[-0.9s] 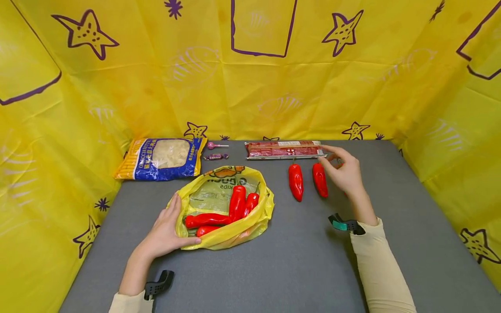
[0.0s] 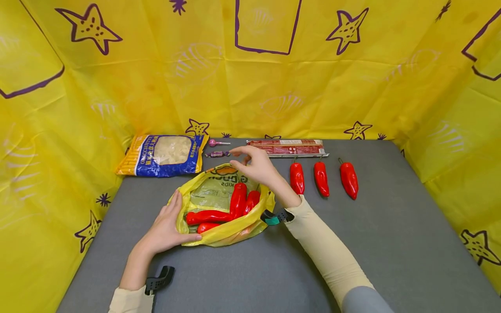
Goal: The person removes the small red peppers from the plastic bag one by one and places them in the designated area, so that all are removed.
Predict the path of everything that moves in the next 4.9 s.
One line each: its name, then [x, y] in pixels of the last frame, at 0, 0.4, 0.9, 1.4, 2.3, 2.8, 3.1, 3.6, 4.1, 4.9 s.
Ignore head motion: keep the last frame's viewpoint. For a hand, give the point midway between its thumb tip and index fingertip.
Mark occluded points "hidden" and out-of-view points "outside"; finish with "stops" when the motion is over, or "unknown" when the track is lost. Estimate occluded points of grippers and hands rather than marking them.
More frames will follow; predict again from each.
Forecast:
red pepper: [208, 217] [208, 217] [208, 217] [208, 217] [211, 215] [212, 212] [213, 211] [216, 209] [221, 204] [232, 191]
right hand: [226, 158] [201, 164] [188, 195] [185, 213] [187, 222] [188, 219] [189, 218] [192, 215] [198, 209] [212, 189]

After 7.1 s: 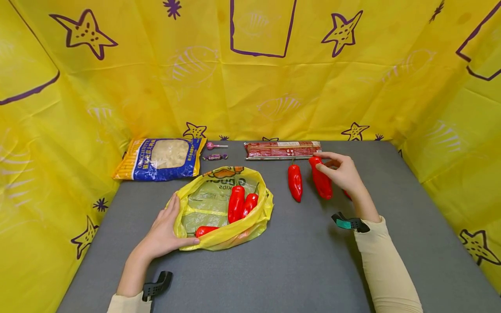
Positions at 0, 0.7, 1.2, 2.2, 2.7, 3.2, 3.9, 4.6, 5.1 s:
red pepper: [321, 177] [355, 178] [374, 182] [371, 180] stops
right hand: [314, 160] [352, 161] [372, 164] [376, 166] [380, 167] [376, 167] [380, 164] [364, 149] [314, 145]

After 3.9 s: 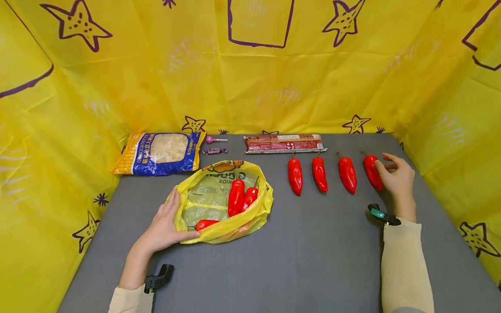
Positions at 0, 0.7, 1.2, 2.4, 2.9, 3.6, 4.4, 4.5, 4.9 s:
right hand: [381, 157] [365, 143] [314, 139] [198, 162] [187, 201] [189, 224] [195, 230] [196, 228] [196, 225]

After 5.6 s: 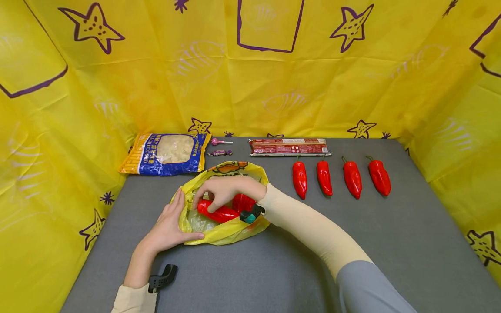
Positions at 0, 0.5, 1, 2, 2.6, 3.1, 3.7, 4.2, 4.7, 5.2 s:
red pepper: [218, 212] [216, 198] [217, 190] [257, 184] [294, 189] [316, 204] [316, 214] stops
right hand: [197, 212] [197, 189] [200, 179] [247, 167] [290, 172] [313, 186] [311, 196] [312, 198] [312, 198] [317, 193]

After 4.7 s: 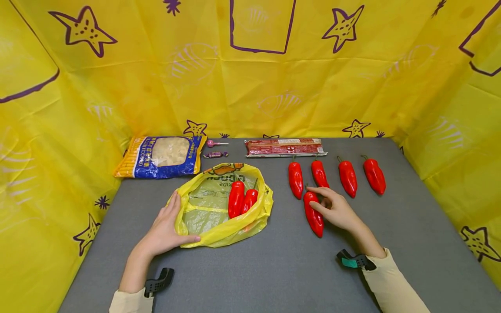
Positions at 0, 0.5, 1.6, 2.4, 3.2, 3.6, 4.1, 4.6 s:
right hand: [307, 198] [313, 193] [242, 162] [223, 179] [218, 191] [215, 190] [215, 194] [211, 187]

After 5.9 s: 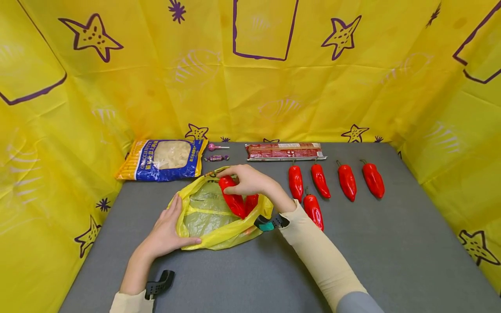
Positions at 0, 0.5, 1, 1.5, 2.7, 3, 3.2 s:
red pepper: [233, 197] [240, 195] [252, 191] [275, 184] [338, 204] [339, 209] [340, 212]
right hand: [217, 185] [227, 182] [240, 176] [266, 169] [334, 188] [337, 193] [338, 195]

